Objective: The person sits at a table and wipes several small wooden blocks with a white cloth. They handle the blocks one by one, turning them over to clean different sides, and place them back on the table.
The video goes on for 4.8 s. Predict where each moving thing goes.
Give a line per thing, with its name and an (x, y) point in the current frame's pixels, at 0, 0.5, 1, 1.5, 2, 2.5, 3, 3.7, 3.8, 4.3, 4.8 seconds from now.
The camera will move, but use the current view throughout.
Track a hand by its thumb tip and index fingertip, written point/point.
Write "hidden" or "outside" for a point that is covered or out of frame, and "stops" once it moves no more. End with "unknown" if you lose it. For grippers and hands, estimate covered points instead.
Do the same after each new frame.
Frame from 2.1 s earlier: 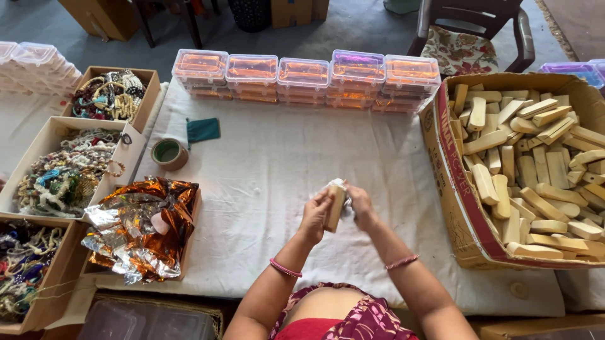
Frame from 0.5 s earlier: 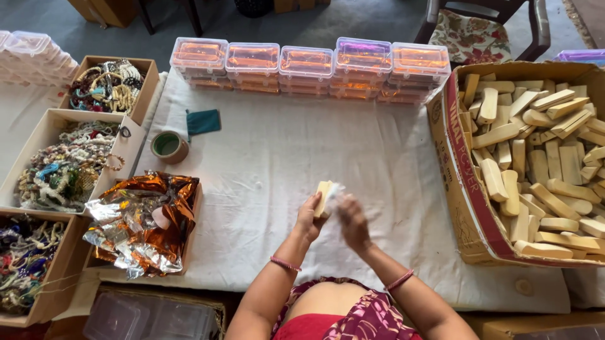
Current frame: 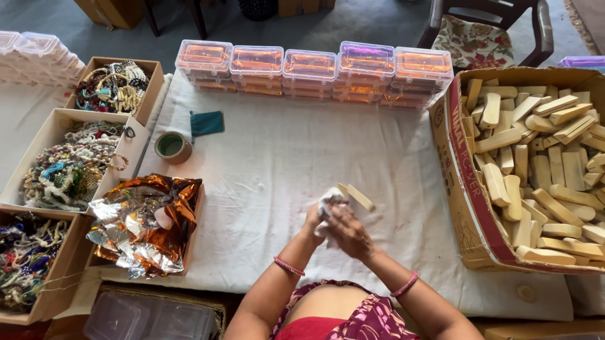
white cloth: (329, 205) (356, 181) (357, 184) (341, 204) (327, 206) (330, 204) (340, 202) (328, 212) (332, 201) (328, 210) (331, 202)
small wooden block: (330, 202) (338, 205) (336, 207) (327, 206) (327, 209) (326, 213) (325, 215) hidden hidden hidden hidden
left hand: (324, 194)/(339, 196) (334, 197)/(345, 193) (335, 197)/(340, 204) (322, 197)/(337, 198) (322, 205)/(336, 205) (323, 203)/(339, 205) (324, 203)/(338, 204) (323, 200)/(337, 204) (322, 200)/(336, 205) (320, 200)/(337, 202) (305, 195)/(331, 204)
right hand: (331, 222)/(327, 209) (360, 191)/(358, 181) (359, 187)/(364, 179) (342, 211)/(343, 197) (322, 225)/(319, 203) (324, 226)/(324, 201) (330, 216)/(336, 194) (329, 236)/(319, 211) (325, 224)/(325, 197) (319, 239)/(317, 208) (322, 223)/(324, 196)

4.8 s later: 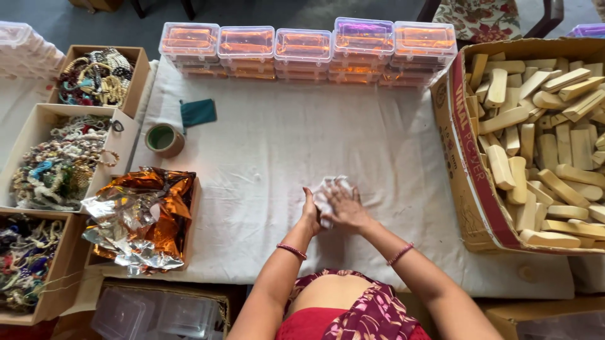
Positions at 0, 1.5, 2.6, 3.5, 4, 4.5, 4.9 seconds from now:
white cloth: (331, 194) (325, 196) (330, 192) (328, 196) (344, 185) (331, 188) (335, 188)
left hand: (303, 187)/(331, 194) (301, 183)/(318, 192) (307, 183)/(324, 192) (305, 185)/(328, 190) (308, 184)/(334, 196) (305, 182)/(325, 190) (309, 182)/(327, 189)
right hand: (321, 215)/(323, 187) (312, 225)/(314, 195) (323, 217)/(319, 192) (315, 229)/(313, 197) (328, 197)/(333, 176) (314, 215)/(315, 189) (321, 206)/(320, 185)

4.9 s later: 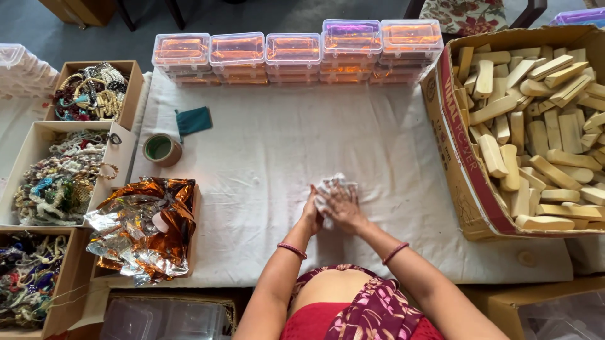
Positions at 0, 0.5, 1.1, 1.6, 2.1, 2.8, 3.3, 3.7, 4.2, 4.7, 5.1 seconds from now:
white cloth: (334, 191) (344, 175) (368, 181) (364, 191) (336, 195) (344, 187) (338, 196) (343, 196) (341, 191) (353, 187) (345, 184)
small wooden block: hidden hidden (334, 191) (312, 204) stops
small wooden block: hidden hidden (347, 211) (345, 201) (343, 204) (339, 209) (334, 184) (335, 184) (335, 184) (336, 184) hidden
left hand: (308, 186)/(326, 193) (332, 197)/(340, 197) (341, 197)/(333, 183) (350, 207)/(343, 190) (320, 186)/(341, 186) (341, 190)/(341, 188) (332, 188)/(331, 181) (338, 192)/(337, 183) (330, 196)/(334, 182) (337, 190)/(334, 177) (333, 190)/(336, 178)
right hand: (321, 210)/(319, 188) (337, 191)/(339, 173) (369, 182)/(372, 170) (367, 196)/(366, 184) (328, 215)/(327, 191) (350, 185)/(349, 175) (337, 191)/(334, 187) (342, 196)/(344, 186) (345, 184)/(340, 174) (357, 176)/(357, 170) (346, 191)/(341, 179)

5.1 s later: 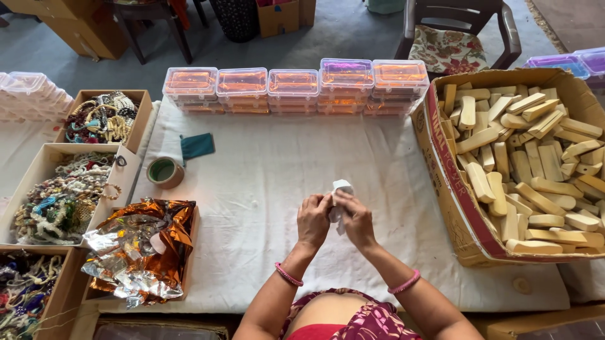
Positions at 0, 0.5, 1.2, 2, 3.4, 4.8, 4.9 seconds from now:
white cloth: (339, 199) (334, 203) (340, 211) (338, 202) (337, 194) stops
small wooden block: (307, 215) (307, 215) (307, 215) (307, 215) (307, 215) (329, 217) (330, 217)
small wooden block: hidden hidden (336, 203) hidden (331, 225) hidden hidden
right hand: (340, 206)/(336, 195) (336, 203)/(333, 194) (345, 199)/(340, 193) (339, 202)/(335, 194) (343, 198)/(339, 182) (329, 200)/(334, 186) (337, 190)/(336, 184)

